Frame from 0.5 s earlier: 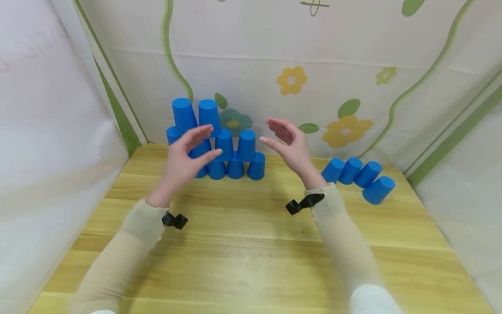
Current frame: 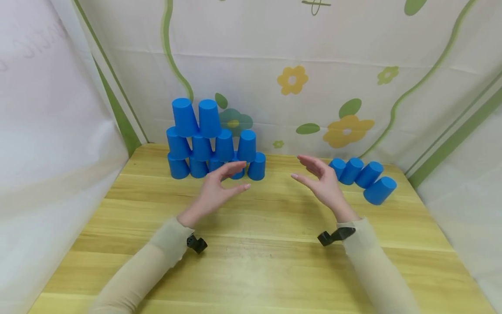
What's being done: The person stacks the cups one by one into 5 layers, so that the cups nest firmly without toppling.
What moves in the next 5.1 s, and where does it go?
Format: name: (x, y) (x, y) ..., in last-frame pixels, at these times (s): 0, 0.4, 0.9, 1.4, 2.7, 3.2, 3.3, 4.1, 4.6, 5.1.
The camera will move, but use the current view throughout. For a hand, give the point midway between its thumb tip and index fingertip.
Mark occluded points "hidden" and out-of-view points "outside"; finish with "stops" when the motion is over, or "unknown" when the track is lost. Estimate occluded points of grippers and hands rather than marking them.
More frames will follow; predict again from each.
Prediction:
blue plastic cup: (337, 167) (337, 167) (337, 167) (337, 167) (335, 171) (338, 175) (338, 175) (345, 189) (345, 194) (335, 189)
left hand: (246, 174) (266, 191) (284, 197) (306, 192) (338, 169) (340, 172) (341, 173) (352, 185) (353, 189) (344, 184)
right hand: (298, 165) (328, 181) (365, 190) (401, 190) (398, 185) (396, 187) (396, 187) (390, 184) stops

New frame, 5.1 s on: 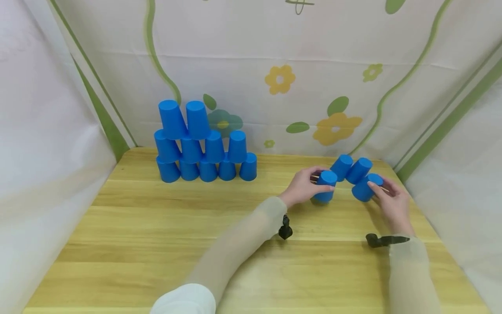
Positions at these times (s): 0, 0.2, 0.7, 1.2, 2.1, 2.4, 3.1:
blue plastic cup: (325, 186) (321, 183) (302, 181) (273, 177) (234, 130) (228, 118) hidden
left hand: (334, 180) (329, 178) (309, 175) (277, 168) (232, 121) (225, 107) unknown

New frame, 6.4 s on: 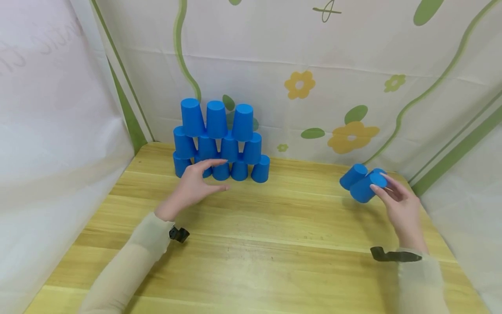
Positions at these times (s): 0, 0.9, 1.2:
blue plastic cup: (367, 188) (303, 151) hidden
left hand: (227, 175) (233, 199) unknown
right hand: (382, 182) (317, 140) unknown

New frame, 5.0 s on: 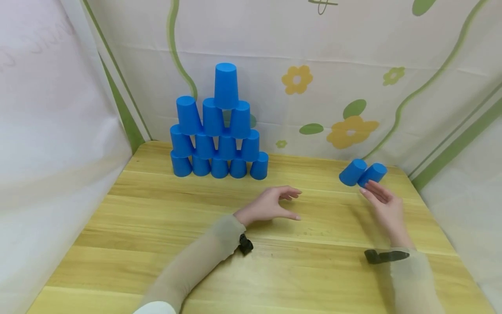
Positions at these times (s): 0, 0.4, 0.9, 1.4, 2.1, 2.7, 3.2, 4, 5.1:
blue plastic cup: (353, 172) (353, 172) (353, 172) (353, 172) (353, 172) (335, 167) (333, 171) (333, 166) (291, 182)
blue plastic cup: (373, 174) (373, 174) (373, 174) (372, 176) (355, 178) (347, 180) stops
left hand: (302, 206) (316, 202) (328, 183) (334, 172) (333, 174) (335, 166) (334, 166) (332, 160) (285, 174)
right hand: (370, 187) (395, 183) (394, 172) (380, 165) (355, 169) (345, 169) (344, 169) (355, 175) (354, 178)

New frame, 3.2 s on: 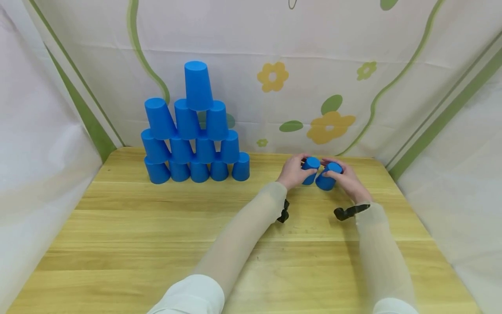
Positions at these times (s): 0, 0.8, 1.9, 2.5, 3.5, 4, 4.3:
blue plastic cup: (310, 170) (308, 167) (258, 190) (227, 192) (163, 133) (148, 81) hidden
left hand: (315, 162) (312, 157) (266, 174) (235, 175) (160, 119) (138, 62) unknown
right hand: (325, 165) (335, 170) (335, 173) stops

